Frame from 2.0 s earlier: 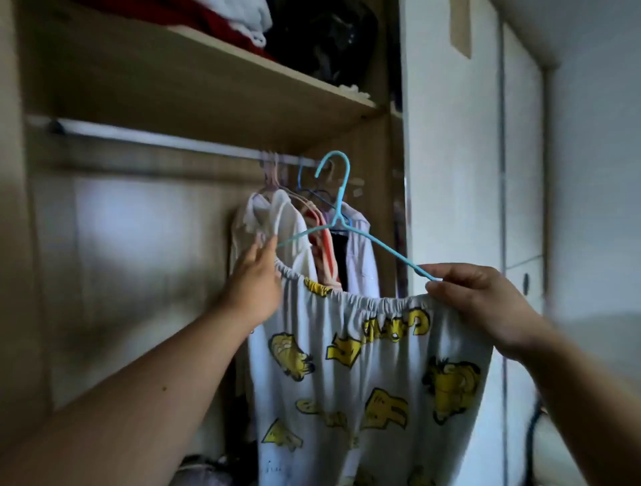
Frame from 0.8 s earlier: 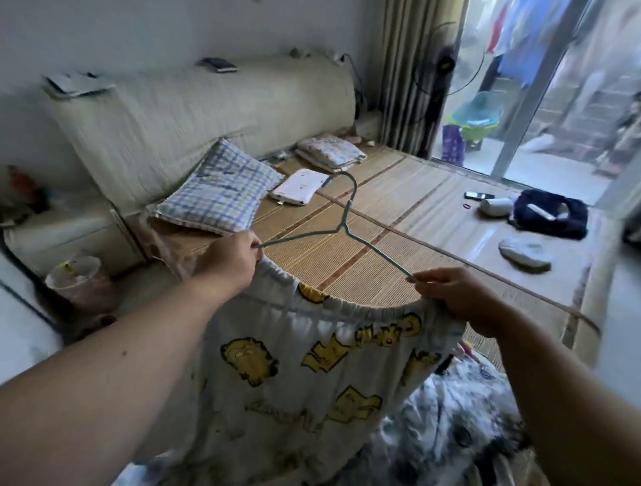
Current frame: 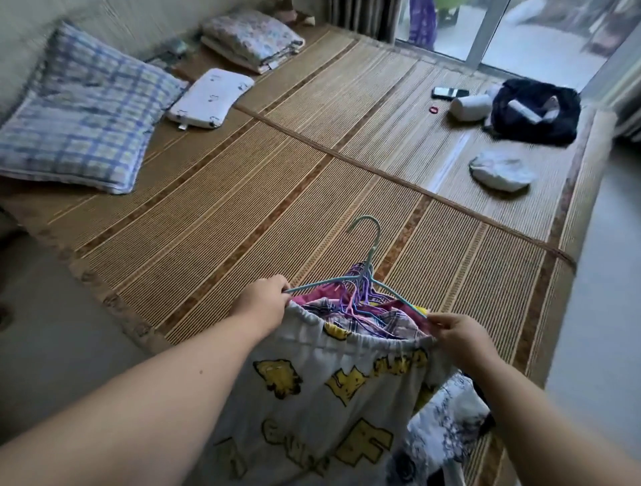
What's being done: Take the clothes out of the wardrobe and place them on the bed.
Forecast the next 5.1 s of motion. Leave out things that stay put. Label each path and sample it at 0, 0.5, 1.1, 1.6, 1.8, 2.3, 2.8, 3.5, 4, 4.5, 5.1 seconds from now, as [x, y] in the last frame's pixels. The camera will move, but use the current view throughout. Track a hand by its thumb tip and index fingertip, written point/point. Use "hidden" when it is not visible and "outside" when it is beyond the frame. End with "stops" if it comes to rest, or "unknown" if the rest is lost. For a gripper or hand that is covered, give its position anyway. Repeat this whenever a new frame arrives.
white shorts with yellow cartoon print on hanger: [325, 406] [311, 403] hidden hidden hidden hidden hidden hidden hidden hidden outside
left hand: [287, 288]/[285, 294] [267, 329]/[264, 301] unknown
right hand: [425, 323]/[419, 316] [360, 332]/[357, 317] unknown

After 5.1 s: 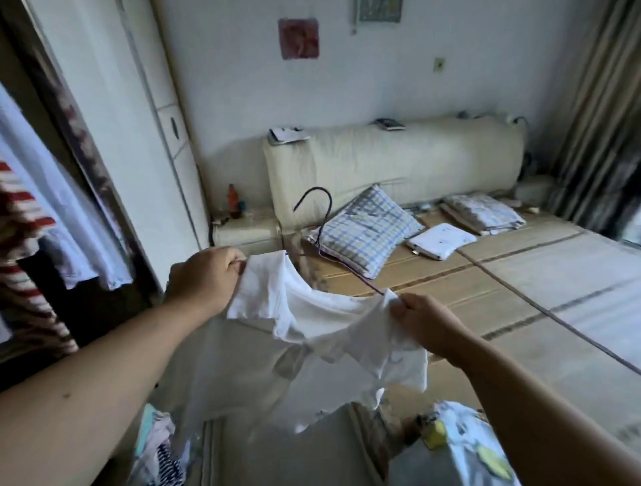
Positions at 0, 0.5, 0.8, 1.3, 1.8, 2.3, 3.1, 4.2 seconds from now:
white polo shirt on hanger: [301, 361] outside outside outside [486, 472] stops
white button shirt with dark stitching on hanger: [65, 220] [65, 220] [65, 220] [65, 220] [65, 220] [65, 220] [65, 220] outside
red and white striped T-shirt on hanger: [22, 261] [22, 261] [22, 261] [22, 261] [22, 261] [22, 261] outside outside
left hand: [240, 255]/[244, 261] [507, 380]/[507, 392] [572, 405]/[571, 417] [563, 435]/[553, 415] [462, 344]/[453, 316] [151, 250]/[132, 212] outside outside
right hand: [393, 303]/[405, 322] outside outside outside [475, 342]/[460, 321] [189, 242]/[173, 211] outside outside

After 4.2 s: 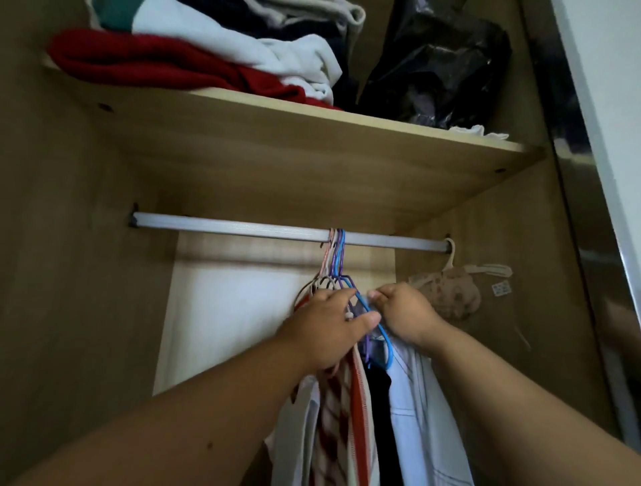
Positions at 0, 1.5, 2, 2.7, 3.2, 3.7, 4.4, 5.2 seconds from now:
white button shirt with dark stitching on hanger: [421, 411] [381, 377] [440, 425] hidden hidden hidden hidden hidden
black shorts on blue hanger: [383, 421] [327, 408] [324, 465] stops
red and white striped T-shirt on hanger: [343, 421] [287, 409] [284, 442] stops
white tank top on pink hanger: [295, 436] [230, 432] outside stops
left hand: [376, 312]/[356, 285] [309, 315]/[312, 291] [356, 307]/[350, 259] outside unknown
right hand: [366, 289]/[371, 313] [347, 271]/[351, 280] [443, 298]/[465, 325] unknown

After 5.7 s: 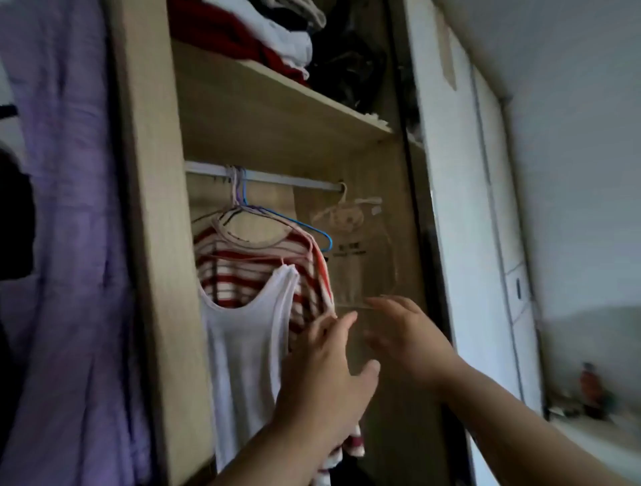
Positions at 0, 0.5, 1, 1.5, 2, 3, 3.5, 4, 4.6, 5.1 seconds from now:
black shorts on blue hanger: [329, 296] [329, 296] [319, 291] [327, 281] [410, 292] outside hidden hidden hidden hidden
left hand: [380, 354]/[359, 300] [305, 218]/[278, 185] [255, 175]/[228, 196] [259, 180]/[220, 197] [362, 213]/[343, 214] [566, 436]/[564, 448] unknown
right hand: [363, 337]/[362, 296] [320, 226]/[318, 214] [297, 223]/[292, 228] [324, 204]/[315, 207] [423, 204]/[424, 215] outside unknown

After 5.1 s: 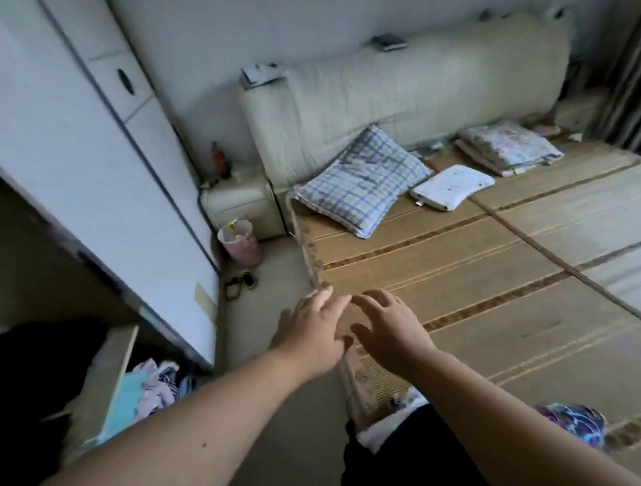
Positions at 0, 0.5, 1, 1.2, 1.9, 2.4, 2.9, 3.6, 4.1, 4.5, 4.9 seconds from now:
dark shorts with white side stripes on purple hanger: hidden hidden hidden hidden outside outside outside [147, 359] outside outside outside
left hand: [349, 329]/[349, 284] outside unknown
right hand: [349, 322]/[345, 290] outside unknown

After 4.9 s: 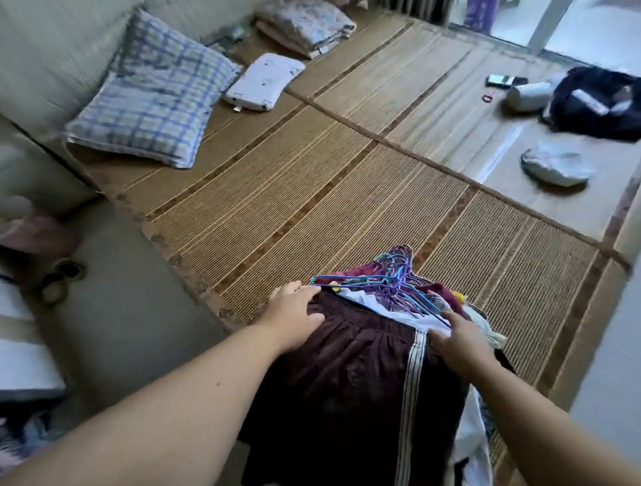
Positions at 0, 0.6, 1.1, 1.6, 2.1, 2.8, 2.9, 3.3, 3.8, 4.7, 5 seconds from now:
red and white striped T-shirt on hanger: hidden hidden hidden hidden hidden hidden hidden hidden hidden [323, 473] [353, 391]
left hand: [322, 312]/[317, 281] outside unknown
right hand: [427, 328]/[440, 313] outside unknown

